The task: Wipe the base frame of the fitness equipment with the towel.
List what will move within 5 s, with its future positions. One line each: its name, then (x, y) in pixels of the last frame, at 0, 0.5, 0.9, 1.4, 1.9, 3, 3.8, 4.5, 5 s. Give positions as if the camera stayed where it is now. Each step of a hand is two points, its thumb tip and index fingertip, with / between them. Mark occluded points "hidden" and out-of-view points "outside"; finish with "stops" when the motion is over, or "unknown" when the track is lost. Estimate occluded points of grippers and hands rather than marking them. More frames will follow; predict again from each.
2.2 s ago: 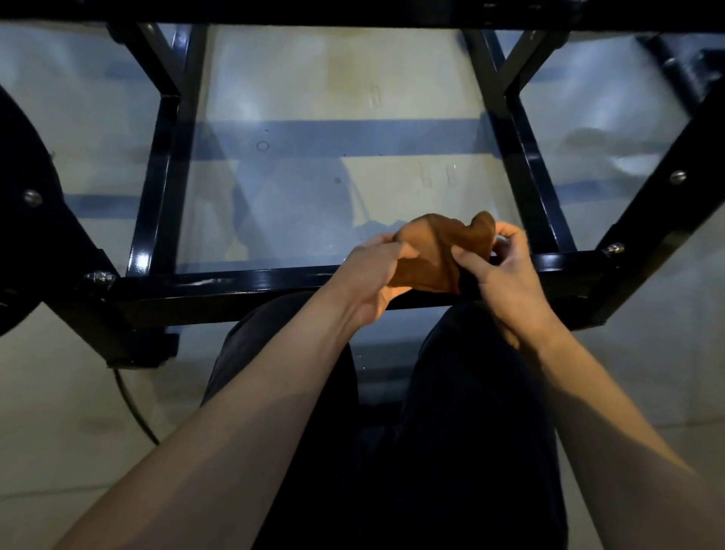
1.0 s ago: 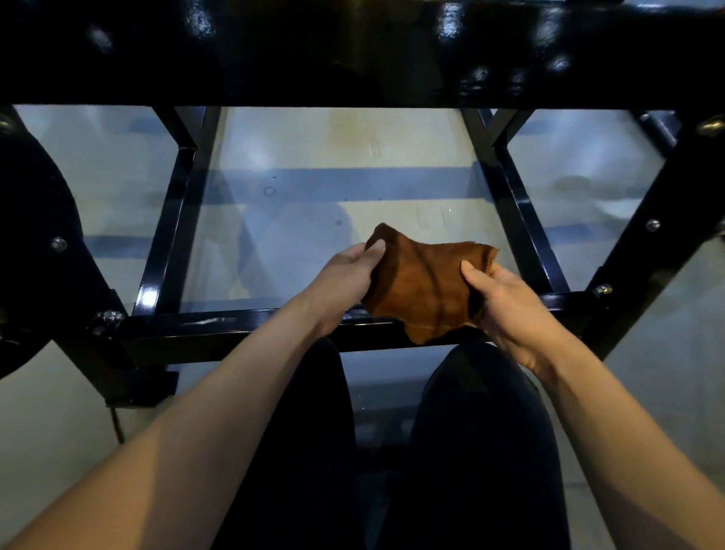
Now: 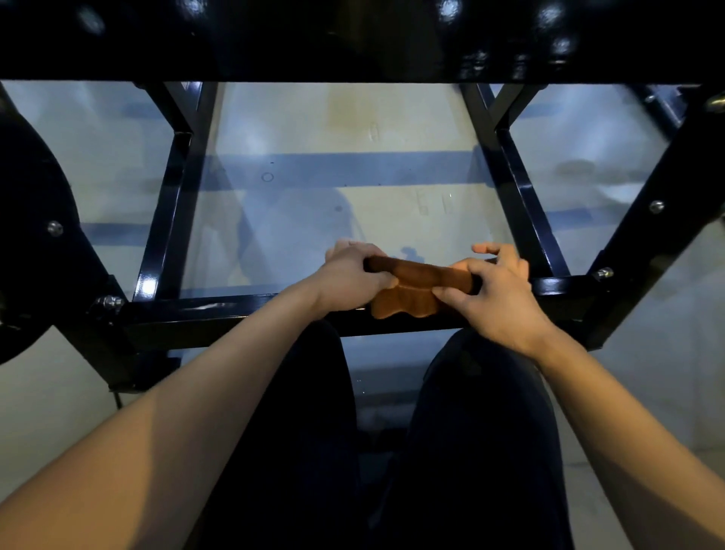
brown towel: (415, 286) (423, 290) (417, 300) (434, 299) (465, 276) (431, 299) (411, 292) (506, 277) (507, 271)
left hand: (394, 276)/(393, 271) (389, 250)/(382, 252) (416, 236)/(419, 275) (419, 265)/(414, 268) (392, 317)/(364, 289) (393, 314)/(371, 298) stops
right hand: (436, 290)/(441, 284) (443, 272)/(436, 270) (418, 272)/(408, 284) (439, 277)/(431, 278) (458, 287)/(477, 273) (438, 315)/(425, 286) (417, 306)/(412, 295) (512, 290)/(505, 271) (513, 284)/(517, 269)

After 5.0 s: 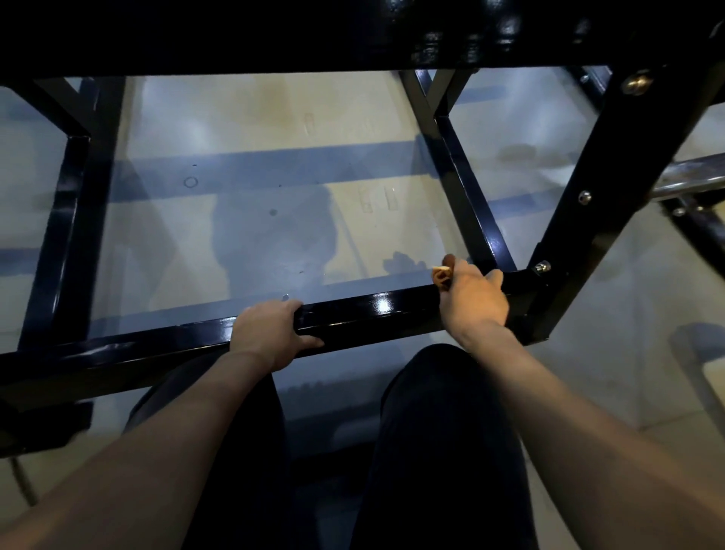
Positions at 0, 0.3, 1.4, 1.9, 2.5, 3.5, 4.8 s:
brown towel: (444, 273) (457, 284) (465, 290) (509, 271) (468, 283) (332, 302) (274, 300)
left hand: (325, 337)/(299, 316) (326, 336)/(299, 314) (328, 339)/(301, 309) (329, 340)/(304, 314) (328, 338)/(305, 310) (324, 339)/(298, 319) (234, 284)/(239, 312)
right hand: (450, 287)/(454, 270) (471, 301)/(458, 276) (476, 314)/(479, 264) (524, 301)/(522, 253) (492, 307)/(481, 265) (346, 318)/(339, 286) (279, 293)/(271, 286)

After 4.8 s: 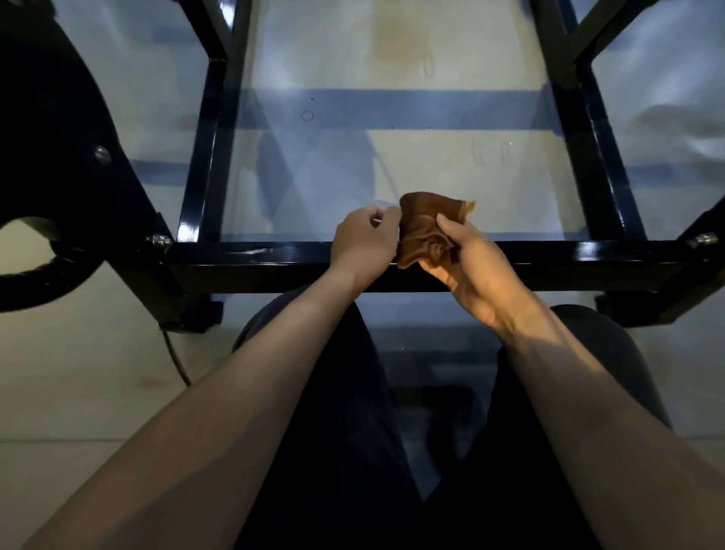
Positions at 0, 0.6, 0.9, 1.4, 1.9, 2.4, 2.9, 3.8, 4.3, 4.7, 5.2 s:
brown towel: (428, 227) (371, 227) (376, 230) (427, 221) (390, 239) (402, 247) (425, 240) (426, 229) (410, 225) (417, 221) (368, 229)
left hand: (394, 206)/(395, 233) (367, 236)/(360, 220) (359, 233)/(344, 221) (343, 271)/(323, 247) (340, 268)/(318, 253) (339, 268)/(320, 251) (342, 268)/(321, 253) (340, 272)/(318, 246) (344, 274)/(324, 249) (336, 279)/(321, 254) (339, 279)/(321, 258)
right hand: (439, 219)/(425, 213) (383, 203)/(362, 227) (378, 203)/(367, 219) (419, 218)/(438, 222) (381, 229)/(399, 232) (388, 239)/(408, 234) (416, 233)/(424, 239) (425, 220)/(446, 226) (402, 215)/(424, 224) (409, 214)/(431, 223) (361, 224)/(382, 219)

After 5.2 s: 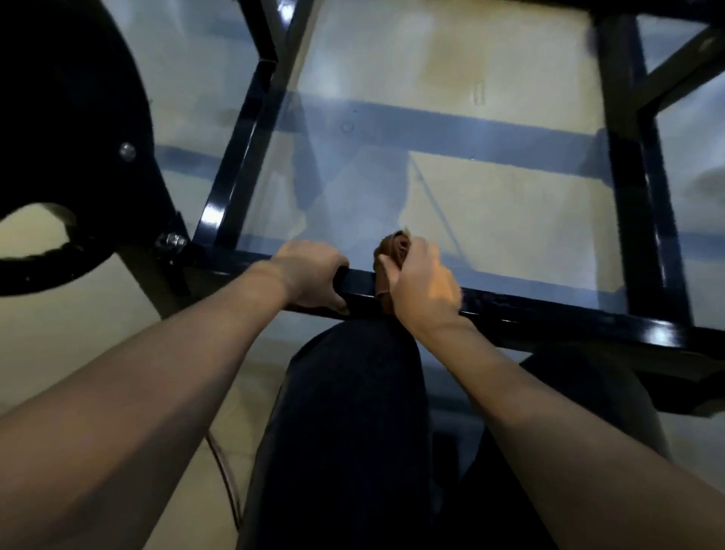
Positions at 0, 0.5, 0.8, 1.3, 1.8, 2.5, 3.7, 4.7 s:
brown towel: (391, 261) (376, 274) (367, 263) (338, 263) (345, 261) (295, 261) (267, 268) (289, 259)
left hand: (351, 308)/(336, 282) (349, 306)/(339, 278) (275, 304)/(215, 223) (209, 252)/(222, 260) (204, 255)/(205, 275) (208, 256)/(209, 276) (189, 254)/(200, 281) (124, 253)/(178, 268)
right hand: (385, 256)/(408, 253) (371, 265)/(394, 261) (360, 251)/(387, 254) (331, 255)/(358, 250) (339, 250)/(366, 245) (286, 250)/(311, 240) (258, 258)/(276, 242) (281, 247)/(307, 244)

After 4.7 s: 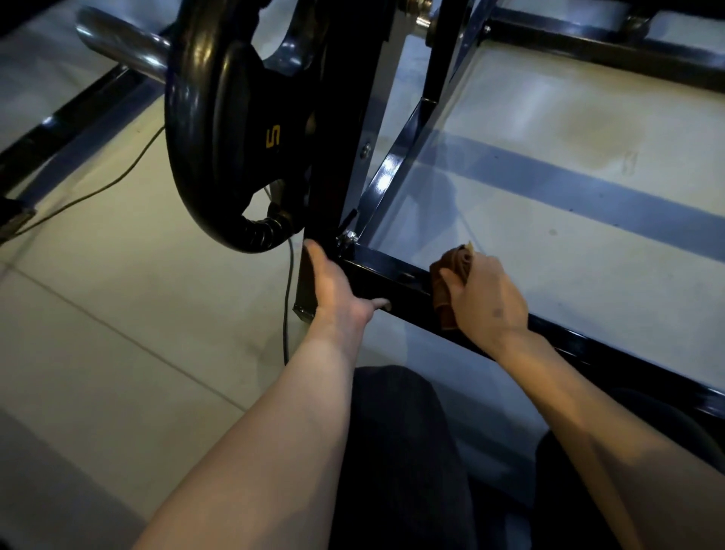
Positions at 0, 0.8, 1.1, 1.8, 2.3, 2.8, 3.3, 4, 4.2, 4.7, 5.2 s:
brown towel: (450, 280) (439, 266) (429, 270) (399, 263) (370, 252) (397, 269) (415, 260) (453, 273) (456, 289) (505, 291) (496, 287)
left hand: (310, 240)/(331, 265) (322, 232)/(344, 269) (325, 227)/(348, 263) (325, 226)/(347, 259) (325, 230)/(353, 262) (325, 229)/(351, 257) (327, 225)/(346, 256) (325, 226)/(345, 259) (325, 230)/(347, 261) (324, 229)/(346, 264) (385, 263)/(383, 276)
right hand: (450, 267)/(468, 270) (437, 254)/(455, 258) (423, 259)/(437, 257) (392, 253)/(403, 254) (364, 241)/(379, 243) (393, 255)/(405, 250) (415, 248)/(431, 251) (454, 261)/(471, 266) (455, 275)/(471, 275) (509, 279)/(524, 284) (498, 281)/(511, 281)

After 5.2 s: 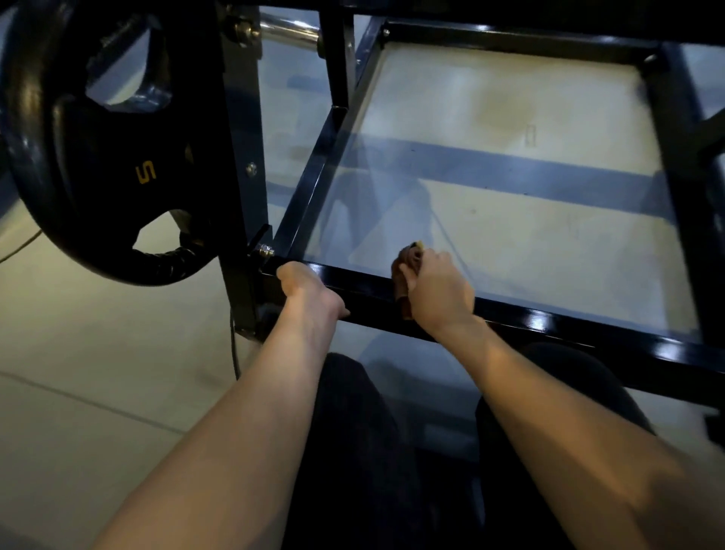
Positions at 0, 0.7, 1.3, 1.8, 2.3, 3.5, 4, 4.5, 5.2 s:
brown towel: (407, 272) (451, 282) (490, 308) (529, 291) (475, 299) (445, 281) (508, 289) (467, 288) (380, 270)
left hand: (299, 270)/(306, 282) (328, 260)/(339, 288) (354, 268)/(351, 283) (443, 259)/(449, 266) (472, 287)/(483, 286) (413, 314)/(413, 282) (421, 321)/(412, 288) (401, 303)/(393, 259) (217, 249)/(260, 262)
right hand: (405, 266)/(421, 264) (453, 274)/(469, 274) (488, 294)/(500, 290) (537, 284)/(538, 267) (520, 289)/(535, 255) (437, 286)/(448, 291) (500, 291)/(506, 292) (468, 283)/(474, 263) (375, 270)/(391, 258)

